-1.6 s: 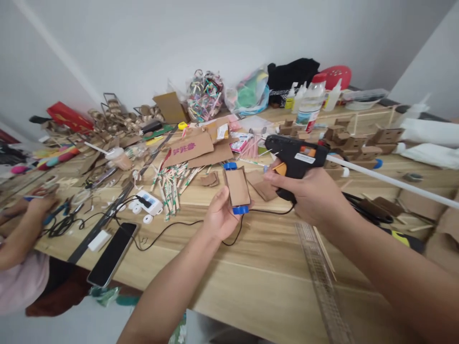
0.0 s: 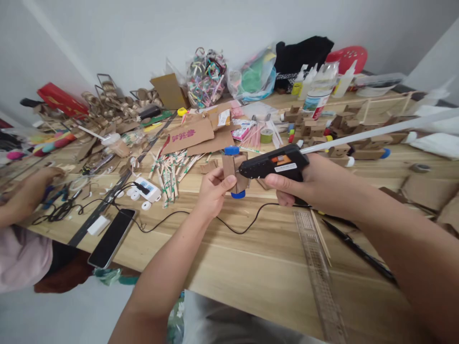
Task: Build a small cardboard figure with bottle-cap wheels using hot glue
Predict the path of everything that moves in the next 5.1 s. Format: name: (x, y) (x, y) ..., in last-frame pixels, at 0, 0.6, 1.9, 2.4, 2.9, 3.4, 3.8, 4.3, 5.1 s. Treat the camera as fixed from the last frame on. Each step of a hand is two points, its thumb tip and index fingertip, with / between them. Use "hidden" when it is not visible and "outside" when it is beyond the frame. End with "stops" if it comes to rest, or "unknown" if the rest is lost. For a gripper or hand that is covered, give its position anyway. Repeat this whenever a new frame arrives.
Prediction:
black hot glue gun: (281, 166) (277, 170) (270, 178) (305, 144) (292, 150) (289, 158) (293, 160) (297, 144) (282, 158)
cardboard figure with blue bottle-cap wheels: (235, 173) (232, 170) (223, 166) (226, 169) (240, 174) (244, 177) (243, 177) (242, 177) (246, 178)
left hand: (242, 176)/(233, 166) (236, 171)/(228, 164) (219, 165)/(223, 166) (226, 174)/(225, 162) (249, 187)/(238, 162) (245, 186)/(244, 163) (247, 189)/(229, 169) (253, 188)/(227, 168) (254, 188)/(232, 169)
right hand: (249, 182)/(280, 195) (246, 188)/(280, 202) (243, 194)/(268, 201) (268, 157)/(291, 179) (243, 177)/(259, 161) (236, 187)/(271, 183) (240, 189)/(266, 162) (253, 170)/(255, 152) (240, 184)/(254, 176)

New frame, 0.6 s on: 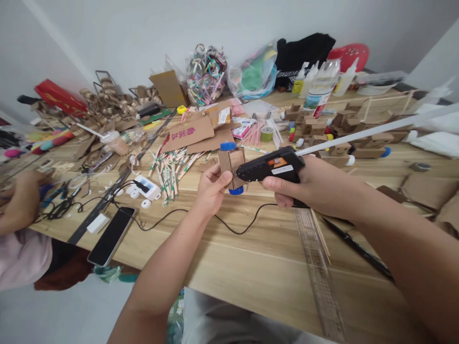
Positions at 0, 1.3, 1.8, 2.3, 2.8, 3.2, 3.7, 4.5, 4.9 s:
black hot glue gun: (278, 168) (271, 176) (307, 141) (294, 147) (290, 156) (295, 157) (299, 142) (283, 156) (291, 149)
cardboard figure with blue bottle-cap wheels: (232, 168) (223, 164) (226, 167) (240, 172) (245, 175) (243, 175) (243, 175) (247, 176) (257, 166)
left hand: (236, 169)/(228, 162) (220, 163)/(223, 164) (226, 172)/(225, 160) (250, 185)/(238, 160) (246, 184)/(244, 161) (247, 187)/(229, 167) (254, 186)/(227, 166) (254, 186)/(233, 167) (243, 173)/(235, 162)
right hand: (246, 186)/(281, 200) (243, 192)/(268, 200) (270, 155)/(292, 177) (243, 175)/(260, 159) (237, 185)/(272, 181) (241, 187)/(267, 160) (254, 168)/(256, 150) (241, 182)/(255, 174) (246, 171)/(266, 151)

